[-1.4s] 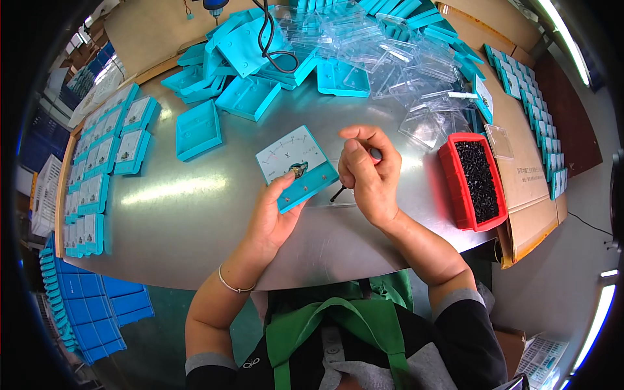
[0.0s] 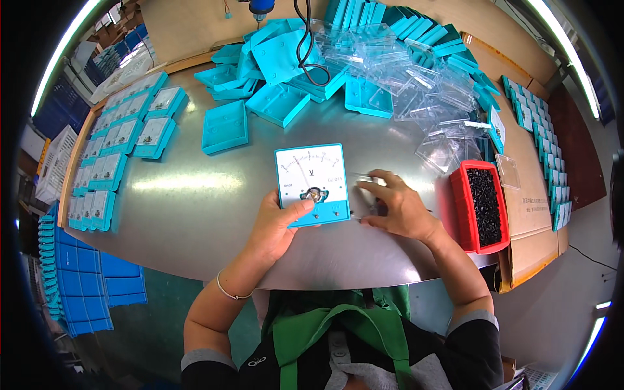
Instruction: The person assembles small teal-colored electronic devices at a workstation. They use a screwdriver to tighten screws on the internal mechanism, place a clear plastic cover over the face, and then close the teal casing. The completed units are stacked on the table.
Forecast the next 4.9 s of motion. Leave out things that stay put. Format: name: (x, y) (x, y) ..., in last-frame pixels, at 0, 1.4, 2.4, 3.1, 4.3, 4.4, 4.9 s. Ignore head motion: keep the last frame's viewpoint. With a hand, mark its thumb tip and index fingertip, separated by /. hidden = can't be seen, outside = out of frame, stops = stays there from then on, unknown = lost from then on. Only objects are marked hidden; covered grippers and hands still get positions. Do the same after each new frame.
teal voltmeter panel with white dial: (312, 185) (335, 211) (350, 217) (347, 219) (236, 165) (241, 156) (244, 162)
clear plastic cover: (366, 197) (338, 201) (353, 207) (350, 209) (204, 175) (212, 171) (215, 171)
red-handled screwdriver: (376, 208) (386, 237) (360, 270) (359, 272) (267, 144) (257, 135) (264, 153)
left hand: (311, 201)/(310, 183) (327, 225)/(335, 206) (336, 230)/(347, 211) (336, 231)/(346, 214) (210, 181)/(199, 151) (203, 175)/(201, 147) (211, 170)/(217, 148)
right hand: (372, 214)/(367, 182) (364, 224)/(357, 228) (351, 240)/(348, 226) (350, 239)/(347, 226) (247, 159)/(249, 149) (244, 139)/(246, 128) (250, 159)/(258, 149)

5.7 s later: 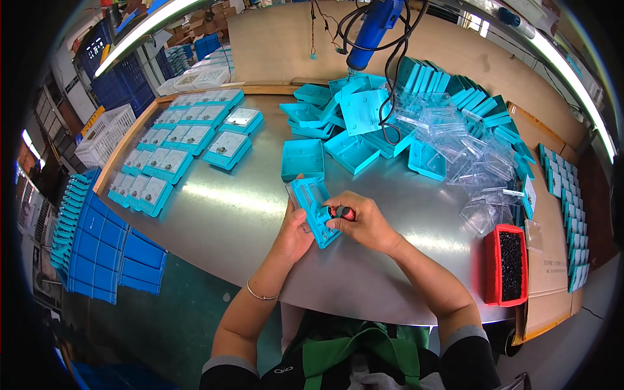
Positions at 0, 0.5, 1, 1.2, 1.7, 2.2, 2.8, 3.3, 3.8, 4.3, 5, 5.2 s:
teal voltmeter panel with white dial: (316, 211) (312, 217) (289, 205) (286, 202) (340, 233) (373, 250) (376, 256) (383, 233) (381, 260) (381, 250) (386, 254) (384, 259)
clear plastic cover: (295, 203) (290, 208) (302, 211) (306, 212) (319, 215) (360, 240) (367, 244) (374, 237) (385, 253) (383, 239) (389, 244) (394, 236)
teal back casing: (303, 159) (303, 159) (303, 159) (307, 162) (406, 248) (409, 239) (389, 251) (391, 227) (369, 290) (376, 271) (379, 280) (375, 287)
red-handled screwdriver: (340, 213) (339, 219) (340, 183) (349, 190) (419, 195) (430, 269) (413, 276) (426, 268) (431, 258) (418, 261) (421, 253) (431, 250)
left hand: (299, 207)/(303, 178) (299, 222)/(305, 177) (260, 199)/(284, 171) (250, 194)/(286, 169) (323, 225)/(337, 192) (376, 255)/(370, 210) (384, 262)/(370, 214) (393, 266)/(384, 216) (375, 235)/(372, 220) (364, 219)/(374, 220) (376, 262)/(362, 212) (376, 272)/(370, 221)
right hand: (329, 226)/(328, 207) (328, 234)/(323, 215) (323, 188)/(321, 174) (329, 187)/(328, 178) (404, 201)/(411, 197) (415, 256)/(410, 219) (394, 276)/(389, 230) (396, 276)/(414, 232) (412, 248)/(403, 241) (407, 222)/(396, 242) (400, 265)/(400, 238) (405, 262)/(405, 237)

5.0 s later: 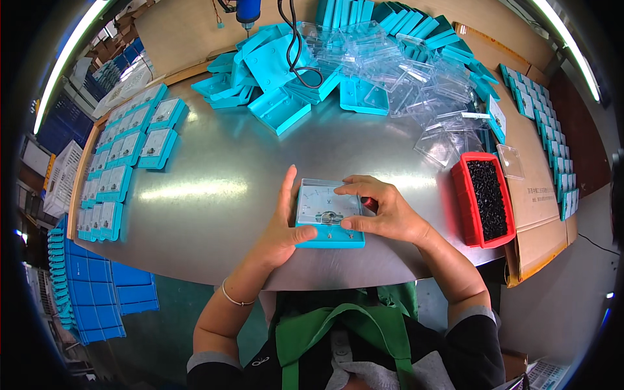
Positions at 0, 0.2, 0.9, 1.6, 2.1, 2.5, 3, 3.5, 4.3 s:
teal voltmeter panel with white dial: (330, 214) (329, 220) (330, 223) (332, 225) (329, 223) (329, 222) (328, 223) (300, 224) (147, 172)
clear plastic cover: (330, 202) (334, 191) (328, 201) (324, 199) (328, 206) (328, 207) (327, 214) (299, 216) (146, 166)
teal back casing: (330, 244) (328, 252) (333, 251) (335, 253) (334, 252) (334, 252) (331, 256) (308, 259) (161, 175)
red-handled screwdriver: (371, 204) (383, 198) (371, 210) (366, 211) (375, 210) (373, 211) (373, 219) (365, 210) (361, 206)
left hand: (314, 227)/(295, 172) (320, 237)/(305, 179) (329, 228)/(314, 193) (332, 230)/(312, 195) (330, 241)/(312, 189) (329, 237)/(307, 186) (318, 223)/(306, 184) (302, 228)/(284, 184) (157, 198)/(159, 175)
right hand: (348, 224)/(343, 191) (354, 218)/(349, 188) (345, 230)/(344, 192) (339, 225)/(343, 188) (350, 230)/(346, 192) (352, 234)/(344, 196) (354, 236)/(347, 194) (334, 206)/(335, 190) (340, 214)/(332, 197)

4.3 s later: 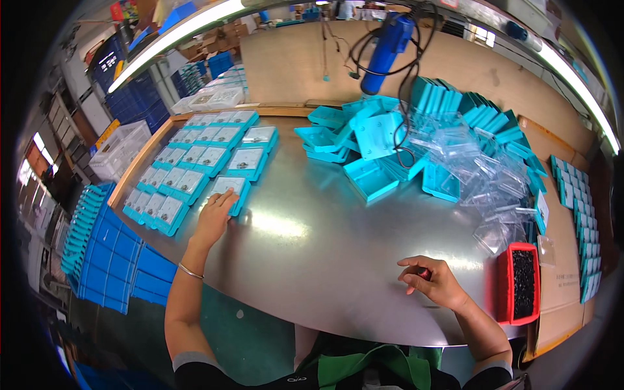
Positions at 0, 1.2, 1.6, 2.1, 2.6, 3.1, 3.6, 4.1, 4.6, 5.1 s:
teal voltmeter panel with white dial: (227, 193) (240, 166) stops
clear plastic cover: (228, 187) (240, 162) stops
teal back casing: (240, 201) (248, 177) stops
red-handled screwdriver: (423, 275) (526, 219) (456, 268) (442, 267) (437, 264) (467, 278) (442, 289) (478, 252) (418, 277) (444, 276)
teal voltmeter panel with white dial: (541, 212) (520, 197) (397, 267) (406, 275) (415, 283) (400, 261) (370, 252) (350, 243) (320, 224) (352, 240)
clear plastic cover: (490, 237) (490, 237) (490, 237) (490, 237) (490, 237) (454, 236) (421, 272) (466, 222) (375, 250) (407, 269)
left hand: (225, 219)/(234, 199) (400, 271)/(408, 256) (387, 268)/(396, 263) (397, 284)/(399, 272) (405, 294)/(404, 282) (388, 273)/(387, 260) (357, 261)/(355, 250) (335, 251)/(332, 239) (302, 234)/(299, 219) (339, 246)/(338, 235)
right hand: (406, 278)/(400, 263) (522, 223)/(524, 215) (452, 262)/(443, 258) (441, 260)/(447, 252) (435, 254)/(437, 252) (447, 263)/(450, 256) (427, 285)/(438, 256) (452, 239)/(466, 233) (367, 290)/(373, 265) (429, 282)/(433, 254)

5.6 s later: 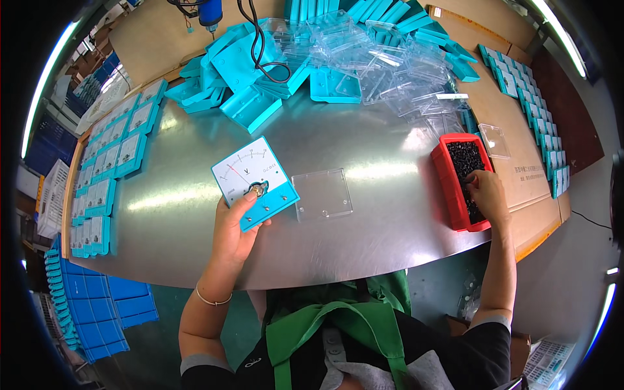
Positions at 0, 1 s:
red-handled screwdriver: (472, 181) (348, 209)
left hand: (249, 193)/(252, 182) (260, 200)/(264, 189)
right hand: (472, 185)/(470, 183) (337, 216)/(335, 210)

